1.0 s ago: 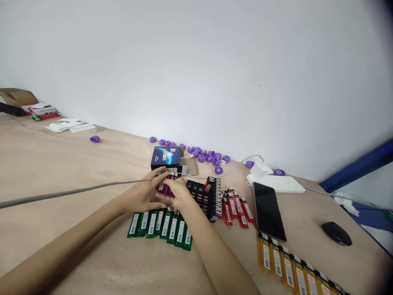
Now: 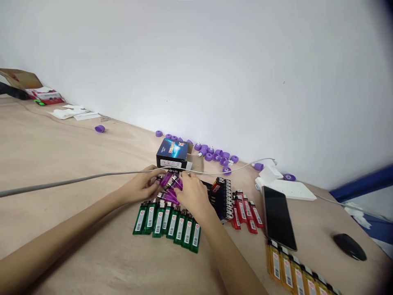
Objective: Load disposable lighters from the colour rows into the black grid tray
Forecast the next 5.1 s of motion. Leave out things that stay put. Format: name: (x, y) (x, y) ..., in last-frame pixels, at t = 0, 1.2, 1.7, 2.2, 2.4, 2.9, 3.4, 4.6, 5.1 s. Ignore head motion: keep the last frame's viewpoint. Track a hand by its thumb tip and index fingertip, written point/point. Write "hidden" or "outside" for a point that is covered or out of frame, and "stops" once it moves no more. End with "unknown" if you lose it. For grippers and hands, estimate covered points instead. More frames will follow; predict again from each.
red lighter: (216, 186) (216, 186) (216, 186) (216, 185) (216, 185) (240, 223) (262, 286) hidden hidden
yellow lighter: hidden hidden hidden hidden hidden (257, 224) outside hidden (318, 282)

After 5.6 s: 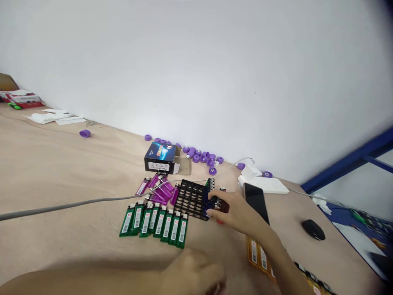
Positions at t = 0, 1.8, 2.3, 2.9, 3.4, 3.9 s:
bunch of blue lighters: (212, 205) hidden hidden (208, 268) (208, 280) (204, 280)
bunch of blue lighters: hidden (211, 193) (214, 192) (232, 280) (235, 294) (230, 280)
right hand: (210, 211)/(208, 202) (214, 183)/(219, 169) (216, 182)/(218, 183) (225, 249)/(226, 263) (227, 258)/(222, 248) (228, 259)/(228, 251)

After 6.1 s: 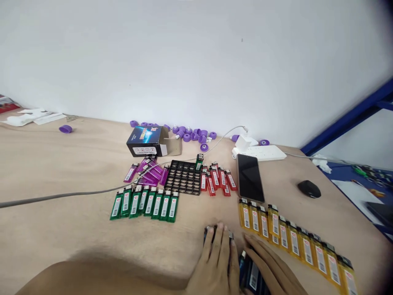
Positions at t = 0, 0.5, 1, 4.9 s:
bunch of blue lighters: (218, 242) (213, 251) stops
pair of green lighters: (199, 161) (199, 161) (200, 159) (170, 213)

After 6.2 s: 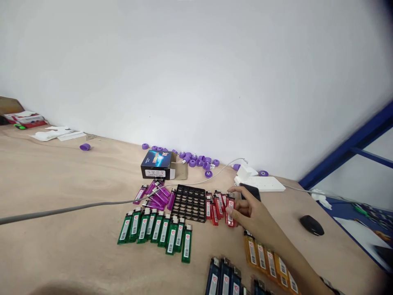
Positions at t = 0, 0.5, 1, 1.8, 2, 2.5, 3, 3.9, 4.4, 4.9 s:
red lighter: (230, 210) (207, 242) (208, 260) (209, 234) (207, 208) (178, 205) (174, 207) stops
red lighter: hidden hidden hidden hidden hidden hidden hidden hidden (227, 212) (223, 220)
right hand: (227, 205)/(227, 194) (207, 234)/(205, 223) (205, 242)/(201, 230) (211, 221)/(207, 213) (207, 199)/(206, 197) (179, 201)/(175, 196) (177, 205)/(172, 196) (182, 214)/(181, 203) (222, 205)/(228, 214) (219, 218)/(222, 227)

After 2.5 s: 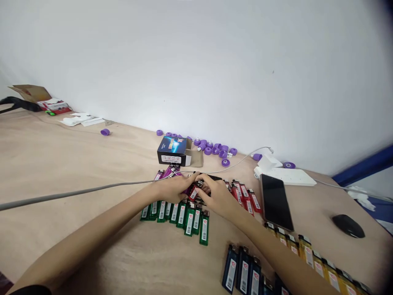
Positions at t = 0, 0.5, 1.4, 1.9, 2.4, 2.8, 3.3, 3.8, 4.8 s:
red lighter: hidden hidden hidden (243, 201) (239, 209) (219, 250) (214, 263) (211, 244) (206, 252)
red lighter: hidden hidden hidden hidden hidden (254, 204) (254, 204) (250, 198) (232, 235)
left hand: (185, 196)/(201, 173) (185, 194)/(198, 170) (183, 197)/(200, 177) (220, 234)/(234, 218) (243, 280)/(230, 272) (237, 269)/(232, 256) (237, 275)/(236, 278) (229, 248)/(225, 252) (237, 254)/(227, 253)
right hand: (197, 188)/(193, 183) (194, 191)/(189, 182) (201, 200)/(198, 190) (241, 195)/(248, 204) (240, 208)/(243, 216) (223, 243)/(223, 249) (220, 235)/(225, 248) (242, 211)/(233, 208) (221, 239)/(225, 247)

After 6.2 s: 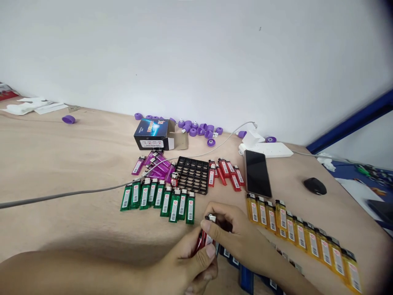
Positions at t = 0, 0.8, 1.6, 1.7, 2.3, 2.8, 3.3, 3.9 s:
red lighter: (201, 242) (177, 183) (166, 164) (165, 164) (164, 164) (169, 174) (181, 205) (191, 161)
red lighter: (209, 231) (206, 171) (178, 172) (178, 172) (175, 175) stops
left hand: (218, 246)/(216, 248) (184, 185)/(177, 186) (181, 170)/(182, 171) (181, 171)/(182, 173) (179, 174)/(180, 172) (175, 177)/(173, 181) (187, 216)/(184, 216) (176, 157)/(173, 159)
right hand: (197, 223)/(208, 233) (209, 158)/(211, 170) (182, 166)/(184, 174) (182, 168)/(182, 174) (181, 173)/(176, 181) (190, 170)/(185, 170) (188, 188)/(181, 193) (199, 153)/(197, 154)

